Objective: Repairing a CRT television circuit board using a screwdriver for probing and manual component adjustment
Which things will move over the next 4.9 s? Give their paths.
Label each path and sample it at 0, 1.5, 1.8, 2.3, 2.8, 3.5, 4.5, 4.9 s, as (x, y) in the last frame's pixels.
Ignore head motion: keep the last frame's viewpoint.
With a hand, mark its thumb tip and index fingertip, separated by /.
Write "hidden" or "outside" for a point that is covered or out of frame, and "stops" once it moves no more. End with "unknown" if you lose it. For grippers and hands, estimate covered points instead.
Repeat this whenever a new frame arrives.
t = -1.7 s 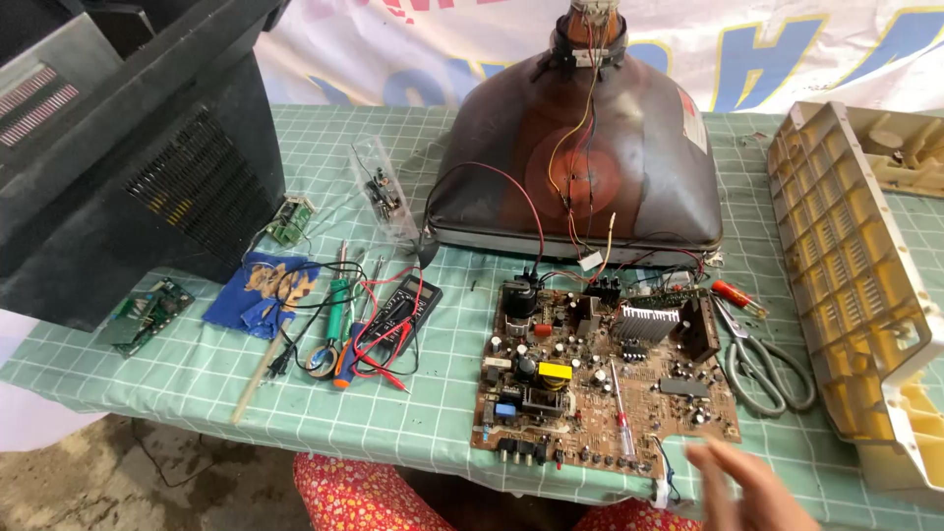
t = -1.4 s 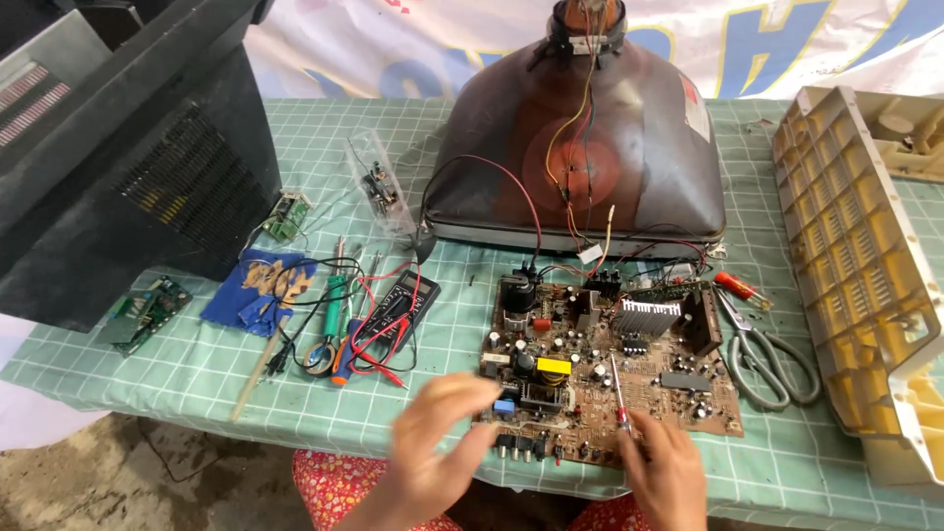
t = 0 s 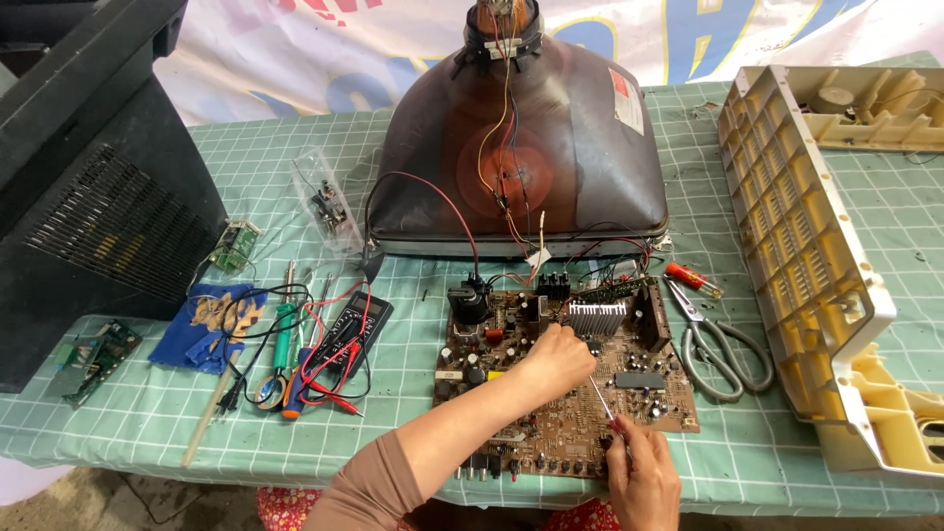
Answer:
left hand: (567, 372)/(560, 369) (555, 366)/(563, 368) (548, 367)/(582, 363) (564, 363)/(586, 361) (575, 394)/(568, 375) (591, 392)/(569, 377) (578, 372)/(574, 367) (568, 373)/(568, 374)
right hand: (615, 443)/(619, 417) (620, 436)/(623, 416) (617, 431)/(617, 410) (629, 430)/(628, 415) stops

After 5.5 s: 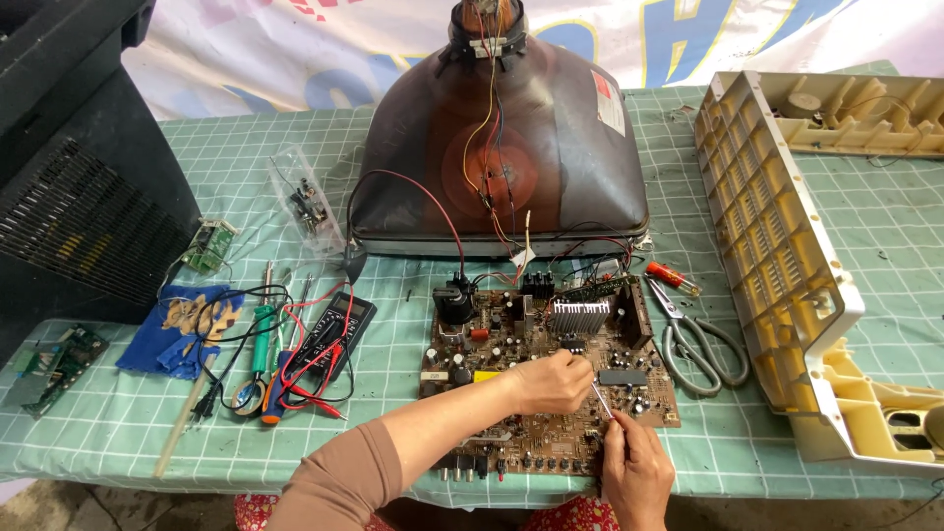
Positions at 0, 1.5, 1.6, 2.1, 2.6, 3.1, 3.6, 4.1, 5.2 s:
thin screwdriver with clear red handle: (609, 413) (580, 399) (581, 400) (592, 407) (578, 401) (574, 398) (572, 397) (593, 391) (587, 402)
left hand: (580, 386)/(564, 379) (558, 365)/(552, 373) (558, 364)/(554, 372) (559, 363)/(553, 371) (558, 364)/(552, 372) (561, 364)/(554, 371) (557, 360)/(548, 381) (550, 364)/(552, 375) (559, 366)/(561, 369)
right hand: (616, 426)/(612, 413) (583, 420)/(586, 398) (587, 421)/(589, 400) (590, 430)/(596, 408) (576, 423)/(585, 398) (572, 421)/(579, 397) (571, 416)/(581, 396) (594, 414)/(591, 392) (594, 417)/(591, 399)

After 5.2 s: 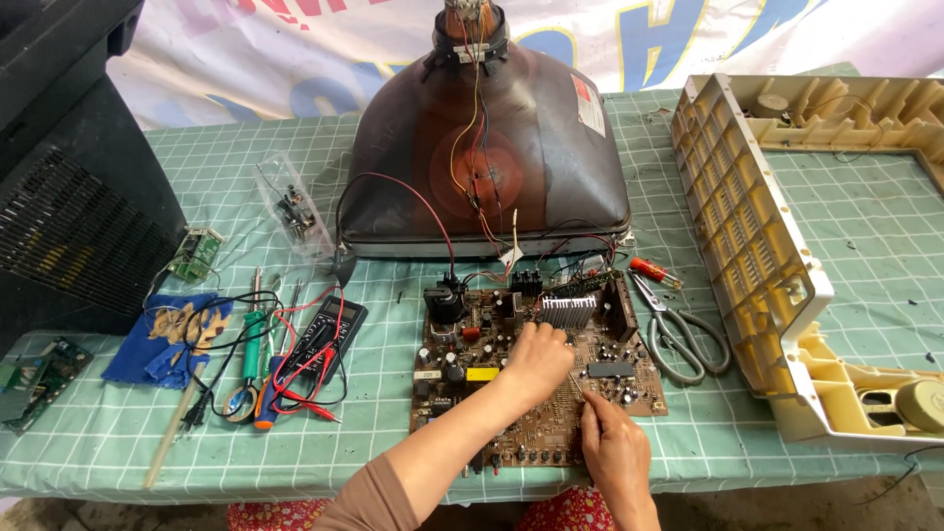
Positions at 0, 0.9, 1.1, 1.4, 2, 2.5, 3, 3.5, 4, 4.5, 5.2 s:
left hand: (552, 361)/(554, 364) (540, 365)/(545, 373) (539, 364)/(541, 374) (543, 366)/(537, 377) (557, 375)/(539, 369) (547, 367)/(536, 374) (535, 376)/(537, 382) outside (548, 368)/(547, 368) (568, 372)/(549, 375) (560, 366)/(551, 368)

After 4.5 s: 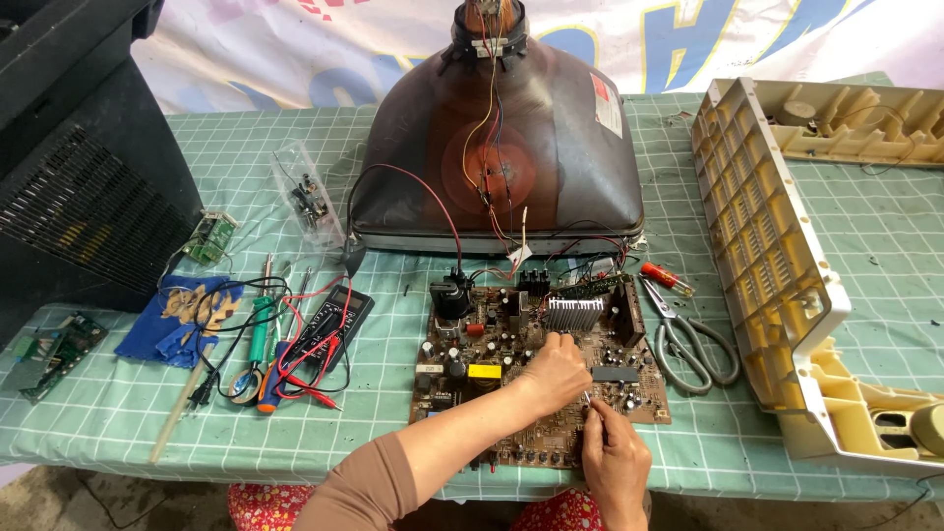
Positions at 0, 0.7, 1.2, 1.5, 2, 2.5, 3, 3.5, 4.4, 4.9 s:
thin screwdriver with clear red handle: (588, 401) (588, 400) (588, 400) (587, 399) (587, 398) (582, 388) (572, 373) (565, 364) (568, 370) (575, 378)
left hand: (572, 373)/(552, 375) (564, 367)/(555, 368) (566, 360)/(555, 366) (546, 358)/(550, 363) (562, 363)/(546, 361) (553, 361)/(556, 361) (555, 359)/(561, 356) (556, 364)/(560, 358) (556, 366)/(558, 358) (546, 355)/(558, 356)
right hand: (593, 415)/(593, 401) (594, 415)/(592, 402) (593, 416)/(593, 402) (592, 414)/(591, 402) (591, 413)/(590, 402) (585, 408)/(588, 389) (574, 382)/(579, 364) (567, 365)/(567, 360) (579, 357)/(579, 356) (587, 371)/(587, 354)

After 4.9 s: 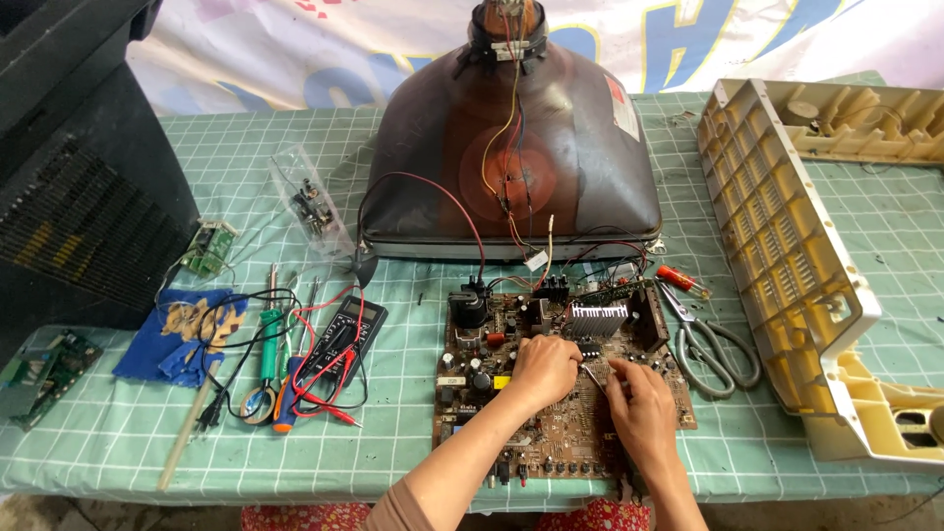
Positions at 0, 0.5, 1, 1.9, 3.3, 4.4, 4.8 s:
thin screwdriver with clear red handle: (600, 386) (604, 389) (603, 389) (584, 371) (622, 412) (569, 383) hidden
left hand: (570, 364)/(581, 364) (578, 366)/(582, 369) (583, 371)/(579, 376) (580, 372)/(580, 370) (533, 399)/(538, 382) (559, 386)/(560, 367) (559, 386)/(559, 368)
right hand: (614, 380)/(612, 362) (607, 396)/(616, 381) (603, 398)/(614, 384) (587, 377)/(590, 368) (624, 437)/(629, 415) (571, 384)/(575, 387) (575, 386)/(577, 386)

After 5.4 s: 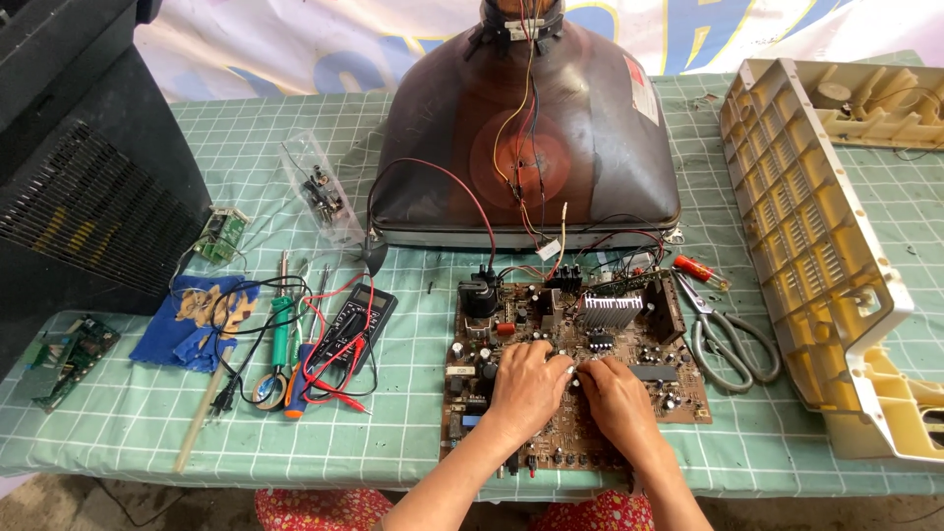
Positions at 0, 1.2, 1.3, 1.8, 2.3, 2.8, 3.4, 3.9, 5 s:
right hand: (582, 375)/(583, 372) (592, 375)/(596, 380) (599, 377)/(600, 379) (602, 382)/(582, 362) (580, 378)/(579, 363) (577, 376)/(577, 367) (578, 375)/(577, 372) (582, 375)/(584, 376) (636, 410)/(642, 401)

